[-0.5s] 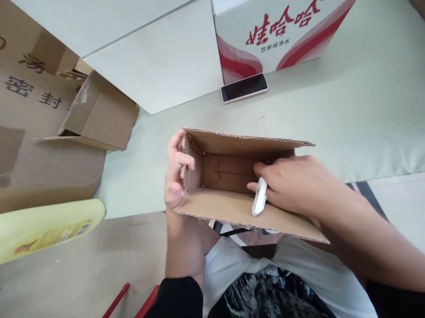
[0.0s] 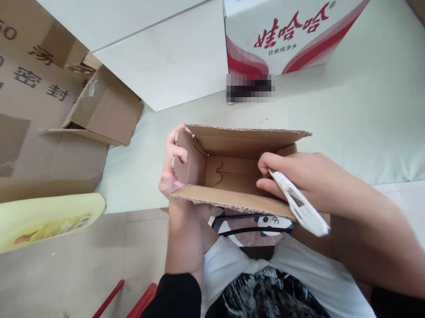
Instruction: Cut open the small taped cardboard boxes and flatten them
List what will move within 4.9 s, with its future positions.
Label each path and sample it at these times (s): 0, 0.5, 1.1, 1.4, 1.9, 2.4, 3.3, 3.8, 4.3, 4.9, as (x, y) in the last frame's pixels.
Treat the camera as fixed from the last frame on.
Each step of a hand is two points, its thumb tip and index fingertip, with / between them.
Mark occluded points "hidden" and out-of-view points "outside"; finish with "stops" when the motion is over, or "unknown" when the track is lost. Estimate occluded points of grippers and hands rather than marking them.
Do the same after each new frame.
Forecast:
small brown cardboard box: (236, 170) (232, 169) (234, 147) (201, 135) (214, 144) (219, 148) (223, 123) (215, 127) (212, 130) (199, 131)
white utility knife: (297, 201) (370, 176) (355, 131) (332, 130) (297, 140) (279, 143) (304, 146) (291, 149) (301, 154) (279, 141)
left hand: (165, 171)/(187, 169) (149, 156)/(171, 163) (191, 173)/(170, 149) (150, 149)/(160, 140) (163, 144)/(175, 142) (173, 142)/(187, 142) (182, 150)/(178, 136) (195, 144)/(185, 139) (161, 147)/(175, 139) (162, 146)/(161, 141)
right hand: (259, 178)/(269, 178) (291, 170)/(302, 153) (285, 118)/(286, 100) (295, 117)/(293, 98) (266, 138)/(277, 110) (266, 145)/(267, 127) (288, 122)/(278, 119) (274, 133)/(260, 131) (270, 139)/(264, 138) (278, 139)/(275, 131)

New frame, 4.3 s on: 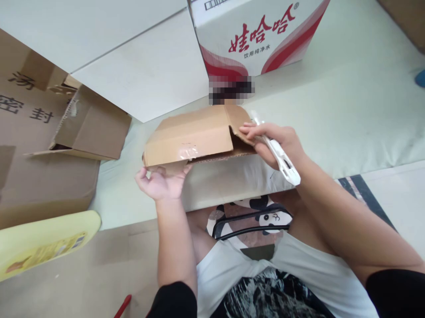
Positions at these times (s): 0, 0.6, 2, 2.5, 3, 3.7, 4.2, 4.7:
small brown cardboard box: (198, 137) (188, 138) outside (342, 4) stops
small brown cardboard box: (90, 125) (90, 125) (90, 125) (90, 125) (90, 125) (114, 139) (202, 167) (197, 163)
white utility knife: (279, 155) (263, 141) (257, 145) stops
left hand: (145, 161)/(159, 150) (150, 159)/(149, 153) (168, 162)/(169, 162) (162, 161)/(164, 162) (117, 187)/(117, 190) (63, 224)/(61, 236) (162, 163)/(164, 159) (141, 163)/(144, 173)
right hand: (251, 141)/(245, 142) (263, 139)/(260, 132) (423, 104)/(421, 121) (355, 41)/(365, 32) (170, 139)/(168, 135) (118, 175)/(111, 171) (218, 201)/(226, 210) (230, 169)/(243, 176)

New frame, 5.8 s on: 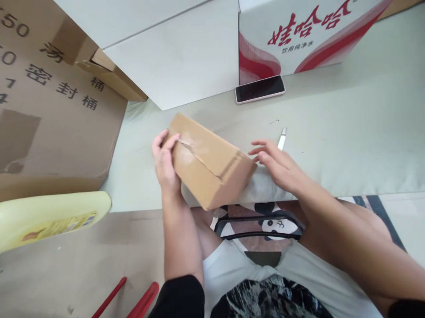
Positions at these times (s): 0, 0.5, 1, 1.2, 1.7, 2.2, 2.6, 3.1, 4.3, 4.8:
small brown cardboard box: (209, 161) (196, 118) (229, 148) (228, 151) (233, 152) (233, 152) (235, 153) (235, 153) (229, 148) (217, 134)
white utility knife: (282, 140) (282, 140) (282, 140) (282, 140) (277, 154) (354, 146) (300, 179) (287, 170) (323, 151) (274, 145)
right hand: (255, 154)/(248, 146) (253, 196)/(235, 153) (259, 177)/(249, 178) (252, 186)/(241, 185) (275, 154)/(276, 140) (308, 128)/(308, 135) (257, 166)/(248, 158) (250, 160)/(254, 152) (294, 135)/(299, 131) (275, 149)/(263, 130)

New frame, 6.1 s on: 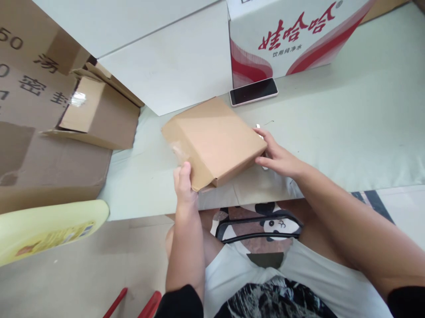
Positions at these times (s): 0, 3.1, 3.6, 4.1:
small brown cardboard box: (212, 143) (224, 162) (219, 179) (219, 181)
right hand: (252, 158)/(251, 128) (282, 132)/(276, 132) (282, 150)/(273, 162) (278, 182)/(294, 183)

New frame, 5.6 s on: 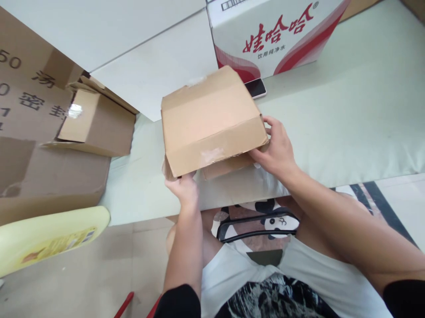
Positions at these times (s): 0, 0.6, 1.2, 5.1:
small brown cardboard box: (212, 124) (206, 128) (208, 135) (242, 184)
left hand: (188, 158)/(172, 154) (175, 157)/(164, 151) (147, 164)/(165, 156) unknown
right hand: (245, 146)/(257, 120) (256, 142)/(241, 126) (246, 161)/(236, 149) (248, 139)/(246, 141)

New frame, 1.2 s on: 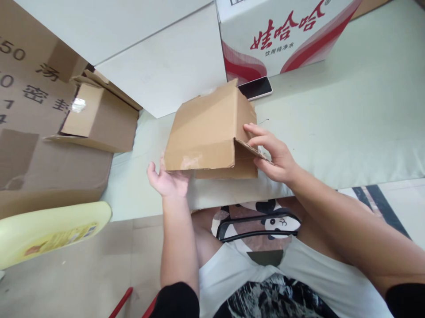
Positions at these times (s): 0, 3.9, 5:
small brown cardboard box: (212, 133) (246, 183) (222, 129)
right hand: (251, 160)/(242, 148) (254, 137)/(251, 140) (256, 150)/(249, 140)

